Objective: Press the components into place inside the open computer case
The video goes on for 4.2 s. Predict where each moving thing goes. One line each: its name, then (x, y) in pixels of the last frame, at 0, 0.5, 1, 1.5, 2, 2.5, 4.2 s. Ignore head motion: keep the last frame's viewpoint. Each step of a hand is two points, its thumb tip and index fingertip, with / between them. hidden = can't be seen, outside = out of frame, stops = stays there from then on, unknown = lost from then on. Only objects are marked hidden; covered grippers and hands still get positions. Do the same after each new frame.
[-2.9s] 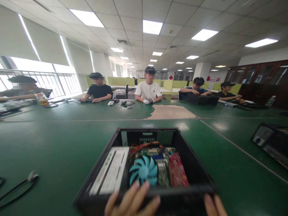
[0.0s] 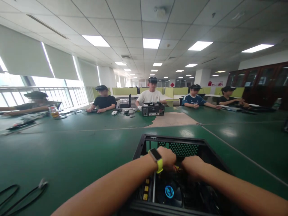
black computer case with black fan: (176, 177) (167, 137) (149, 113) stops
black computer case with black fan and red card: hidden hidden hidden hidden (284, 176) (200, 162) (154, 176)
left hand: (187, 175)/(180, 172) (154, 149)/(155, 138) (143, 128)/(147, 129) (140, 135)/(145, 134) (138, 134)/(144, 134) (179, 165)/(181, 158) (150, 168)/(151, 172)
right hand: (187, 182)/(185, 176) (169, 137)/(168, 134) (150, 159)/(150, 171) (152, 176)/(150, 188) (152, 189)/(149, 198) (231, 198)/(229, 177) (168, 166)/(170, 161)

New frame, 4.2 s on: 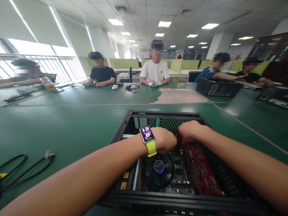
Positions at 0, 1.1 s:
black computer case with black fan and red card: (173, 165) (161, 129)
left hand: (162, 150)/(165, 156) (141, 148)/(148, 139)
right hand: (180, 146)/(183, 141) (169, 143)/(167, 131)

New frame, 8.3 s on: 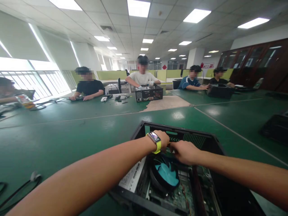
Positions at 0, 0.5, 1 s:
black computer case with teal fan: (173, 174) (173, 169) (159, 144)
left hand: (174, 153)/(167, 149) (175, 158)/(169, 154) (149, 149)/(149, 139)
right hand: (176, 153)/(174, 152) (177, 162)/(174, 156) (168, 141)/(166, 131)

